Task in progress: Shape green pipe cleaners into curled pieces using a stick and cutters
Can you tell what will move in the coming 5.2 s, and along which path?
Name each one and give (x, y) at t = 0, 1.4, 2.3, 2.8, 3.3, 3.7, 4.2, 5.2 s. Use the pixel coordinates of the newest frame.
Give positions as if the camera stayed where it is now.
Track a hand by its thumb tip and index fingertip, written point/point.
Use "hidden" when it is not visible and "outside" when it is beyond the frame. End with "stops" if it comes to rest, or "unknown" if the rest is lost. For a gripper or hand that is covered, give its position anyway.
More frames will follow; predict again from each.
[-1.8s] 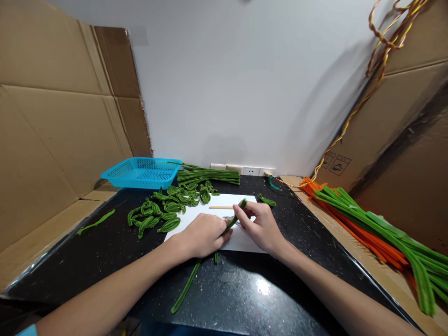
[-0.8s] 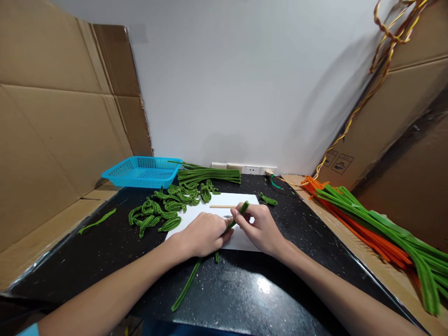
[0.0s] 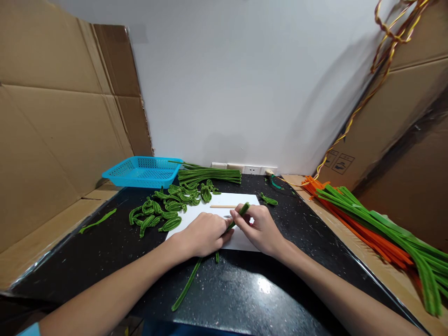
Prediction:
left hand: (231, 232)/(225, 233) (228, 233)/(221, 237) (228, 234)/(220, 238) (228, 234)/(220, 239) stops
right hand: (232, 212)/(240, 227) (229, 217)/(238, 231) (229, 219)/(239, 232) (228, 219)/(237, 232) (228, 219)/(238, 233) (228, 220)/(236, 233) (227, 221)/(236, 233) (225, 224)/(239, 234)

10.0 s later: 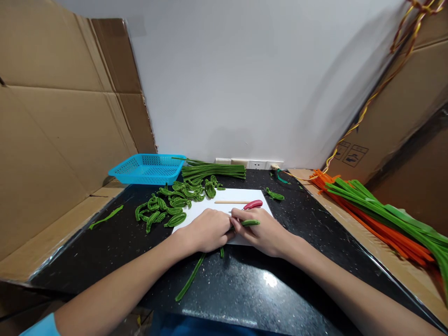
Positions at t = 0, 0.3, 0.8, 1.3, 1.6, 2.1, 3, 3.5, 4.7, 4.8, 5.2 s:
green pipe cleaner piece: (239, 224) (239, 224) (239, 225) (239, 224) (239, 225) (239, 225) (239, 225) (238, 225) (243, 211) (244, 208) (241, 203)
left hand: (232, 231)/(225, 236) (232, 231)/(224, 237) (232, 230)/(224, 237) (232, 231)/(224, 237) (232, 231)/(224, 237) (232, 231)/(224, 236) (232, 231)/(224, 236) (229, 231)/(224, 235) (242, 218)/(245, 221) (243, 214)/(248, 219) (241, 202)/(228, 218)
right hand: (232, 221)/(243, 229) (232, 221)/(243, 228) (233, 222)/(244, 228) (233, 222)/(243, 229) (233, 222)/(243, 228) (232, 223)/(241, 230) (232, 222)/(239, 230) (233, 223)/(239, 230) (240, 203)/(251, 220) (240, 199)/(251, 219) (241, 199)/(243, 199)

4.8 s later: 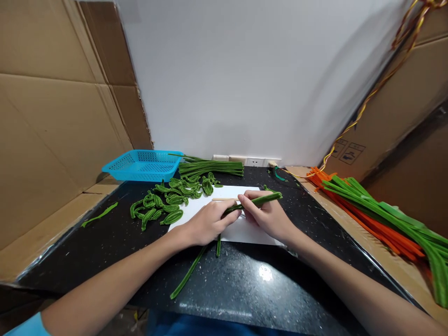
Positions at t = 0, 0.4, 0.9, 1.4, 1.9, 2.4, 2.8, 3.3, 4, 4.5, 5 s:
green pipe cleaner piece: (242, 205) (239, 200) (236, 199) (236, 196) (236, 195) (234, 198) stops
left hand: (241, 211)/(246, 217) (239, 199)/(225, 215) (235, 194)/(227, 210) (234, 192)/(233, 205) (235, 196)/(233, 198) (234, 197)/(231, 202) (236, 198)/(233, 202) (237, 199)/(232, 202) (232, 197)/(227, 200) stops
right hand: (238, 197)/(249, 216) (239, 196)/(241, 197) (236, 203)/(237, 199) (236, 201)/(235, 195) (238, 199)/(237, 196) (236, 205)/(235, 199) (235, 203)/(233, 198) (235, 199)/(240, 204) (239, 200)/(241, 205) (236, 203)/(237, 207) (239, 203)/(236, 204)

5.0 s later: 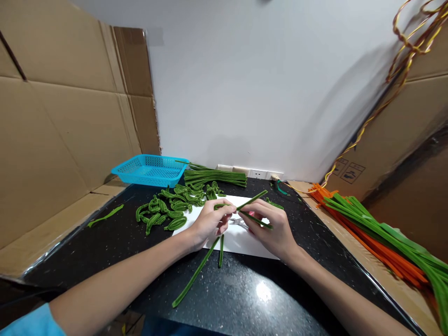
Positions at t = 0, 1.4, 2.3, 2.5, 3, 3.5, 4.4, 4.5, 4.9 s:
green pipe cleaner piece: (237, 209) (235, 210) (239, 217) (238, 219) (240, 216) (240, 218) (239, 222) stops
left hand: (238, 207)/(232, 212) (237, 198)/(231, 206) (242, 212)/(241, 221) (240, 217)/(238, 222) (242, 213)/(240, 220) (242, 215)/(237, 222) (238, 221)/(241, 226) stops
right hand: (244, 214)/(241, 215) (239, 217)/(235, 214) (242, 214)/(240, 219) (239, 221)/(239, 225) (241, 217)/(242, 220) (238, 219)/(242, 225) (238, 221)/(241, 229) stops

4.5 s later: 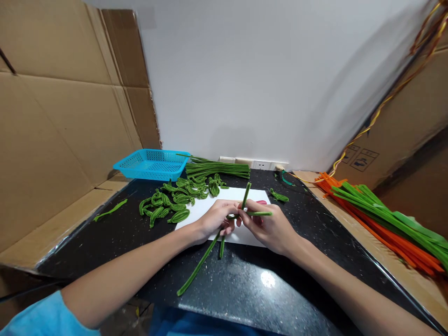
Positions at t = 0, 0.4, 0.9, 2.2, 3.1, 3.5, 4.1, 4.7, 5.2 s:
green pipe cleaner piece: (242, 213) (241, 215) (242, 216) (243, 221) stops
left hand: (241, 212)/(244, 216) (242, 213)/(246, 218) (247, 209)/(248, 219) (243, 215)/(241, 227) (250, 217)/(239, 228) (244, 216)/(238, 229) (238, 221)/(239, 228) (240, 220)/(237, 229) (245, 220)/(238, 229)
right hand: (241, 213)/(245, 221) (241, 216)/(243, 222) (242, 217)/(244, 222) (240, 222)/(239, 226) (242, 225)/(237, 224) (241, 223)/(239, 225) (242, 223)/(239, 225) (243, 223)/(238, 224) (242, 226)/(234, 221)

